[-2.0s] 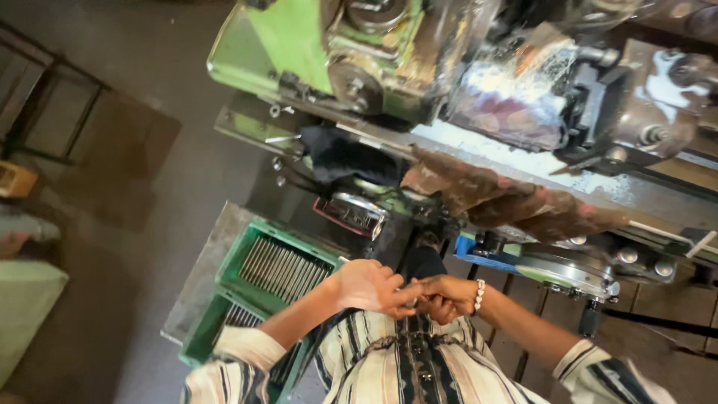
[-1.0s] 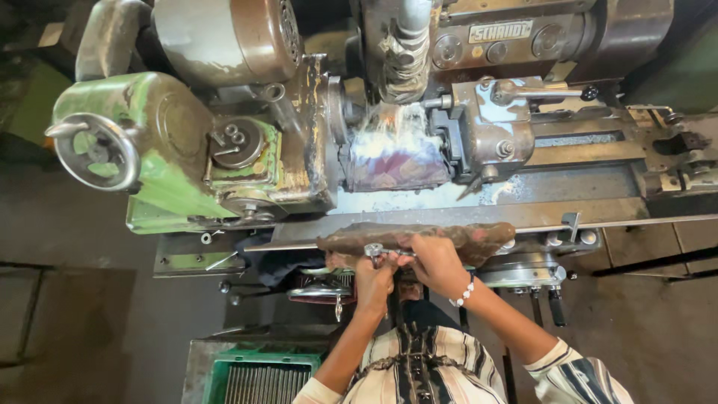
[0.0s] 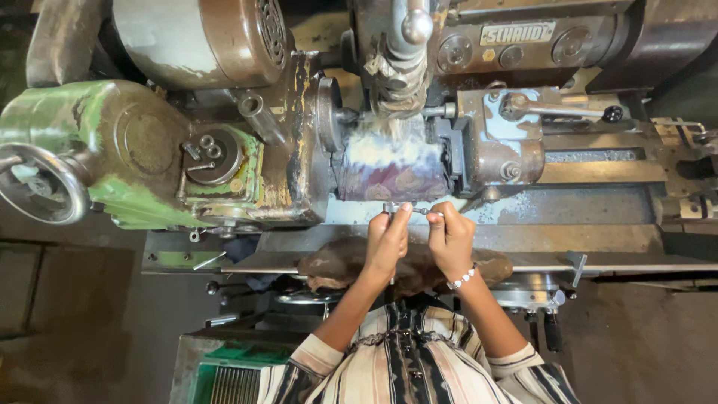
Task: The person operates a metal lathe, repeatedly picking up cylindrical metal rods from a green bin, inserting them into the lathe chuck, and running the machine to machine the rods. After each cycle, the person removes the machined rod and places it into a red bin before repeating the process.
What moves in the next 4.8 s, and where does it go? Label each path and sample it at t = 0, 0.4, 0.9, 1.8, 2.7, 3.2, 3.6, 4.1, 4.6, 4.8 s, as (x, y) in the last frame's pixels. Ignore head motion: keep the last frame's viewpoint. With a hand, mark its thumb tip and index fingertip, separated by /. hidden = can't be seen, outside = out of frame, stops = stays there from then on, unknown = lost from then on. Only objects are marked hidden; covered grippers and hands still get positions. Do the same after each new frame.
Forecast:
steel rod: (392, 273) (411, 228) (421, 213) (412, 123) (402, 125) (400, 131) (400, 122) (396, 118) stops
steel rod: hidden hidden hidden (394, 118) (401, 145) (401, 150) (402, 141) (392, 136) stops
metal drive dog clamp: (389, 208) (420, 176) (424, 166) hidden hidden (375, 123) (377, 116) (370, 115) stops
metal drive dog clamp: hidden hidden hidden (363, 120) (368, 152) (369, 154) (369, 148) (360, 146) stops
small metal wrench key: (421, 211) (449, 194) (451, 191) hidden hidden hidden hidden hidden hidden hidden
metal lever with black knob: (563, 110) (563, 110) (563, 110) (556, 107) (554, 118) stops
left hand: (406, 206)/(394, 231) (433, 190)/(421, 213) (431, 184)/(420, 207) (395, 117)/(391, 115) (383, 128)/(379, 129) (383, 132)/(379, 133) (384, 124)/(380, 127) (376, 124)/(374, 123) stops
right hand: (436, 209)/(435, 215) (453, 192)/(453, 196) (462, 189)/(462, 195) (583, 117)/(600, 107) (590, 125)/(599, 121) (592, 124)/(599, 120) (588, 125)/(598, 120) (589, 125)/(601, 121) (580, 141)/(595, 140) (583, 134)/(602, 129)

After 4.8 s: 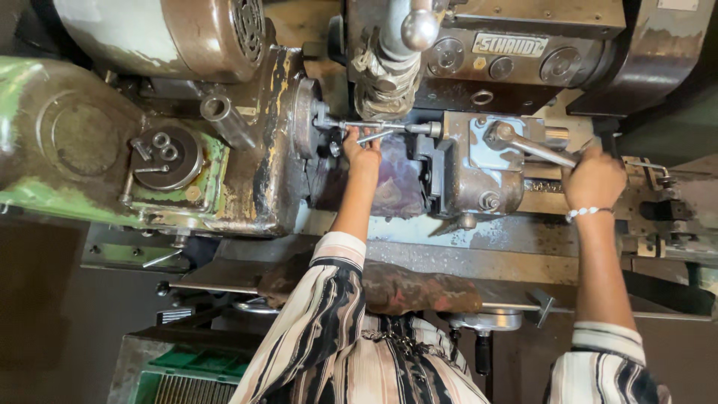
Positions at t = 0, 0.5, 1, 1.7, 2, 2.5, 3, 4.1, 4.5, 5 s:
steel rod: (369, 138) (358, 151) (248, 287) (217, 389) outside outside outside (251, 401) (251, 401) hidden
metal drive dog clamp: (335, 148) (330, 136) (250, 269) (224, 378) outside (183, 395) hidden hidden hidden (295, 371)
small metal wrench key: hidden hidden hidden (260, 352) (244, 364) (214, 386) hidden hidden hidden hidden
metal lever with black knob: (540, 150) (558, 141) stops
left hand: (348, 122)/(352, 122) (345, 125)/(347, 124) (277, 278)/(247, 265) (239, 363)/(237, 377) outside (185, 381)/(195, 398) (253, 387)/(244, 370) outside outside outside/(234, 402)
right hand: (566, 166)/(586, 164) (615, 327)/(613, 320) (443, 292)/(445, 289) (268, 346)/(264, 359) (248, 378)/(253, 396) (206, 385)/(218, 388) (325, 355)/(330, 353) (341, 363)/(347, 360) (340, 360)/(344, 356) (306, 367)/(308, 363)

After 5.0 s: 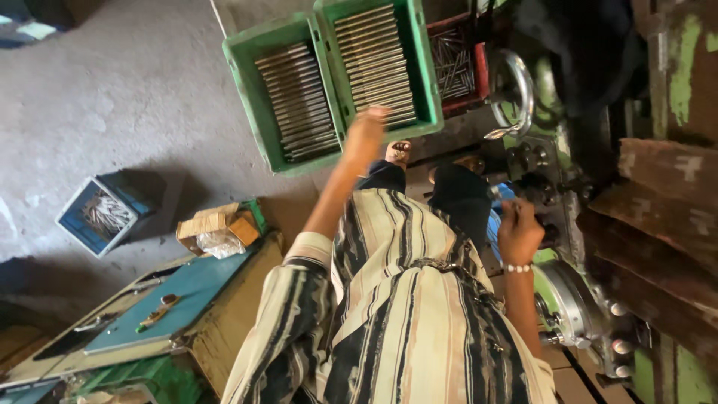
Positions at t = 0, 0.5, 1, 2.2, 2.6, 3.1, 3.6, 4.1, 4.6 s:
steel rod: (379, 162) (529, 192) (565, 229) (580, 267) (651, 268) outside outside outside outside
metal drive dog clamp: (504, 193) (578, 178) (604, 214) (630, 234) (661, 256) outside outside outside outside
small metal wrench key: hidden (582, 202) (610, 242) (643, 268) (685, 307) outside outside outside outside
left hand: (375, 115)/(382, 118) (575, 173)/(553, 190) (601, 201)/(583, 212) (655, 263)/(628, 242) (681, 294)/(636, 279) outside outside outside outside
right hand: (512, 202)/(516, 201) (574, 207)/(591, 209) (601, 246)/(623, 248) (630, 271)/(659, 276) (669, 303)/(692, 310) outside outside outside outside

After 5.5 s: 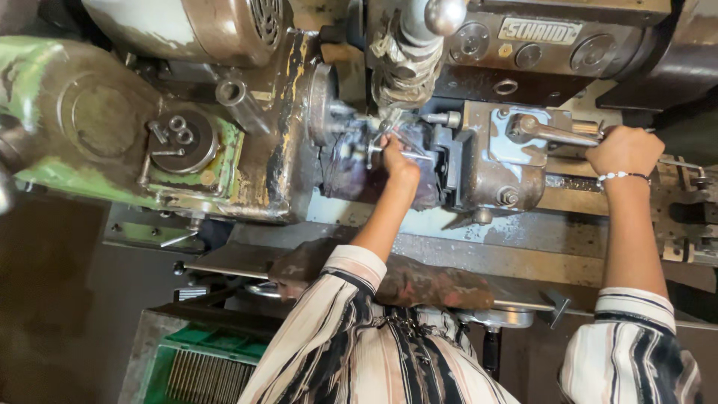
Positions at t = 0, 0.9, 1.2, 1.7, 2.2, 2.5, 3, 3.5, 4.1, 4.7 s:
steel rod: (404, 154) (389, 155) (390, 155) (392, 152) (382, 143) (382, 141) (386, 137) (380, 140) (351, 185) (307, 317)
steel rod: (405, 141) (402, 139) (403, 138) (403, 135) (391, 126) stops
metal drive dog clamp: (370, 151) (357, 152) (359, 152) (359, 150) (349, 142) (348, 146) (350, 142) (357, 130) (341, 145) (308, 265)
metal snap gauge: (556, 306) (556, 306) (556, 306) (556, 306) (556, 306) (556, 306) (556, 306) (556, 306) (559, 305) (353, 340)
left hand: (389, 128)/(388, 123) (382, 131)/(380, 128) (382, 130)/(380, 127) (383, 127)/(381, 124) (370, 119)/(368, 118) (370, 120)/(369, 120) (369, 114)/(372, 110) (362, 115)/(365, 116) (342, 161)/(351, 157) (295, 276)/(313, 281)
right hand: (598, 150)/(611, 151) (600, 154)/(616, 157) (600, 154)/(614, 156) (597, 155)/(613, 156) (599, 155)/(615, 155) (599, 154)/(615, 154) (589, 173)/(600, 175) (624, 181)/(649, 183) (560, 298)/(563, 308) (366, 339)/(356, 330)

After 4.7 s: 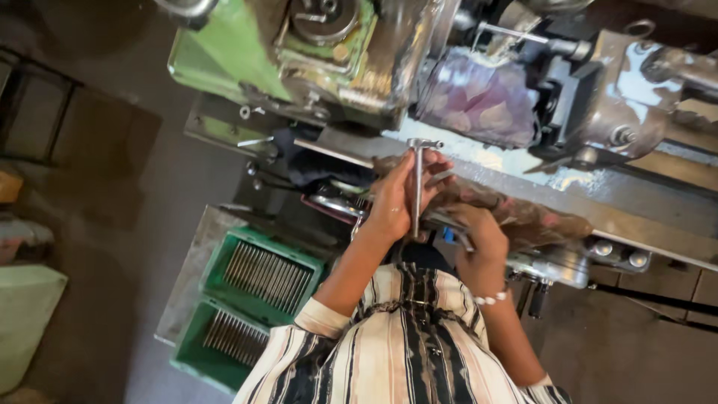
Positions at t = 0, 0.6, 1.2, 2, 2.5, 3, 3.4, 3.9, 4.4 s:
steel rod: (417, 191) (393, 227) (313, 265) (375, 263) (376, 272) (347, 274) (343, 293) (178, 352) (311, 289)
metal drive dog clamp: (423, 144) (376, 180) (306, 220) (387, 239) (386, 253) (344, 252) (346, 275) (154, 326) (312, 262)
metal snap gauge: (451, 227) (425, 242) (393, 260) (386, 277) (384, 287) (362, 292) (352, 313) (443, 262) (314, 325)
left hand: (406, 154)/(425, 161) (398, 228)/(401, 204) (296, 231)/(321, 242) (376, 247)/(389, 238) (377, 258)/(393, 248) (338, 262)/(361, 256) (343, 284)/(355, 284) (179, 318)/(206, 321) (295, 273)/(328, 260)
right hand: (465, 228)/(462, 213) (425, 237)/(424, 238) (406, 253)/(397, 245) (389, 264)/(391, 259) (390, 274)/(392, 269) (382, 280)/(377, 271) (370, 301)/(370, 287) (453, 246)/(454, 243) (344, 292)/(338, 287)

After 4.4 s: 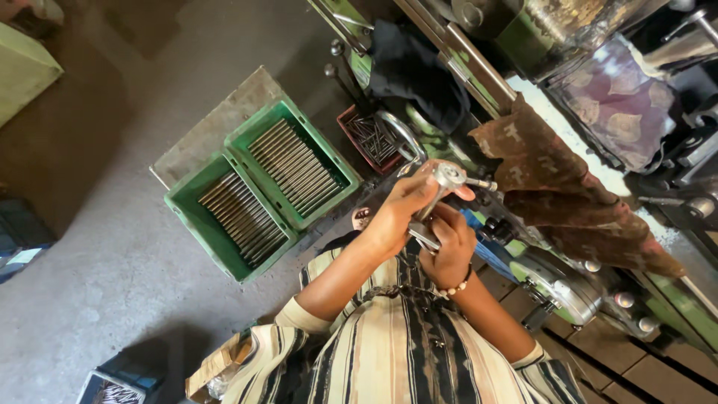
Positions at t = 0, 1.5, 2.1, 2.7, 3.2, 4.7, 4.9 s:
steel rod: (433, 202) (257, 199) (250, 223) (280, 223) (274, 223) (375, 189) (372, 193)
metal drive dog clamp: (450, 175) (238, 173) (235, 185) (265, 194) (257, 197) (377, 188) (373, 193)
metal snap gauge: (424, 237) outside outside outside outside hidden hidden
left hand: (432, 176)/(461, 182) (208, 162)/(242, 176) (226, 176)/(238, 199) (257, 185)/(269, 206) (252, 191)/(263, 210) (392, 178)/(382, 194) (389, 180)/(381, 195)
right hand: (425, 226)/(434, 217) outside (608, 271)/(608, 269) (587, 261)/(586, 260) (600, 277)/(598, 278) (417, 185)/(412, 190) (407, 185)/(404, 194)

